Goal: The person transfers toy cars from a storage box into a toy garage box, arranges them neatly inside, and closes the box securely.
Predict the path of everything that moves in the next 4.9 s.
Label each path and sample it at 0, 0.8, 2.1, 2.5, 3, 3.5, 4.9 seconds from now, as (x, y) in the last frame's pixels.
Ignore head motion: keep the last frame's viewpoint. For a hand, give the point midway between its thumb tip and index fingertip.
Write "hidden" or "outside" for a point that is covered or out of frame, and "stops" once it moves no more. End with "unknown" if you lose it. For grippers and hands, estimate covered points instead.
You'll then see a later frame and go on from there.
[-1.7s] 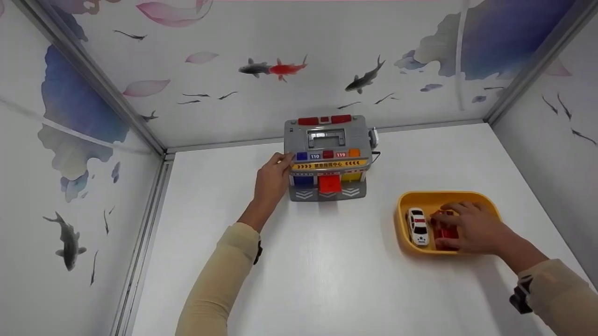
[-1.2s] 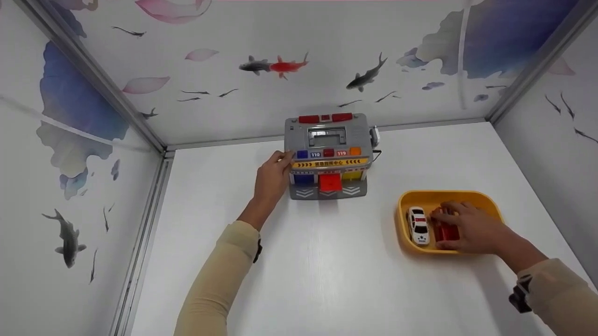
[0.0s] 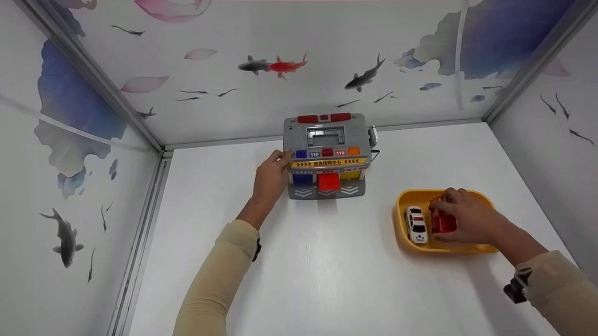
red toy fire truck: (443, 219) (424, 210) (391, 203) (383, 204) (373, 207) (362, 208) (337, 206)
right hand: (434, 224) (415, 215) (384, 210) (377, 211) (367, 214) (357, 215) (331, 207)

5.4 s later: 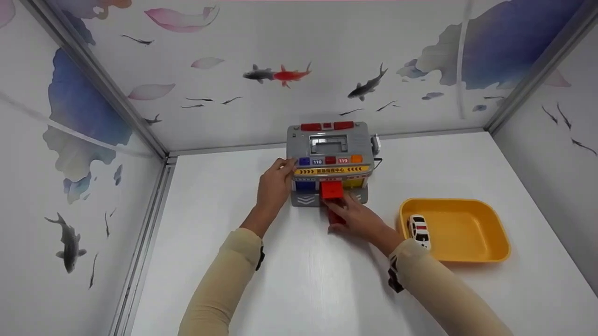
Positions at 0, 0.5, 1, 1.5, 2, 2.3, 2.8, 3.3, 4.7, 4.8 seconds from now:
red toy fire truck: (335, 213) (335, 212) (333, 210) (331, 209) (329, 206) (328, 204) (328, 203) (329, 202) hidden hidden

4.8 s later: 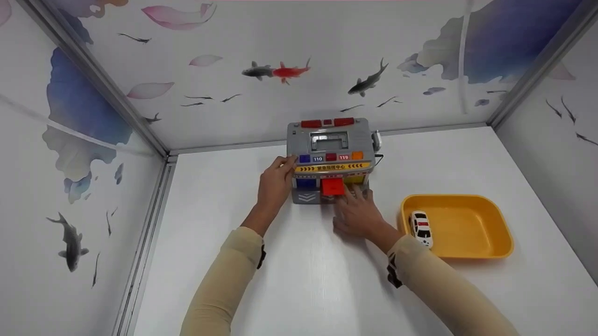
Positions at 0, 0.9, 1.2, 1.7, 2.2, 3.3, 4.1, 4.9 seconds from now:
right hand: (337, 208) (336, 203) (337, 200) (347, 205) (351, 193) (335, 179) (336, 176) (337, 174)

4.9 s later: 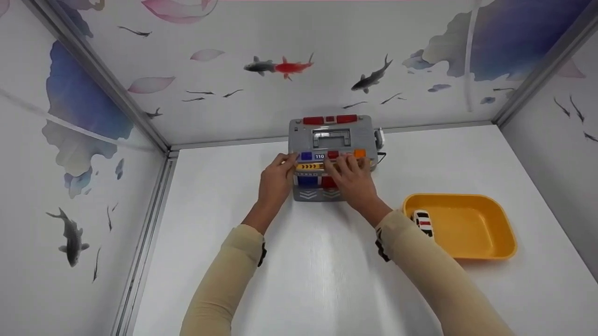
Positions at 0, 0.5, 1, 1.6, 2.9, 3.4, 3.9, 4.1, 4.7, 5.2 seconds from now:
right hand: (339, 172) (338, 172) (338, 172) (339, 173) (337, 173) (334, 175) (331, 174) (326, 175) (313, 179) (314, 180)

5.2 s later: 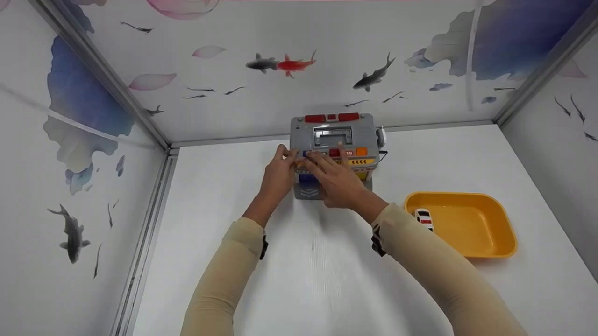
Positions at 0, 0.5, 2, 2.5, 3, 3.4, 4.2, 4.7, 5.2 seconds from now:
right hand: (315, 178) (320, 180) (336, 183) (356, 197) (383, 203) (404, 209) (417, 232) (417, 232) (420, 228)

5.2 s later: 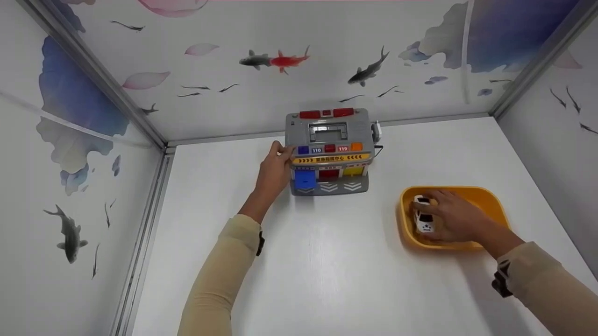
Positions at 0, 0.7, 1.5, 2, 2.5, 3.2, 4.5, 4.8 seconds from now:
white toy police car: (422, 215) (412, 207) (390, 204) (376, 203) (363, 203) (340, 210) (308, 205) (306, 204)
right hand: (416, 222) (406, 214) (385, 211) (371, 210) (358, 211) (337, 220) (309, 211) (308, 210)

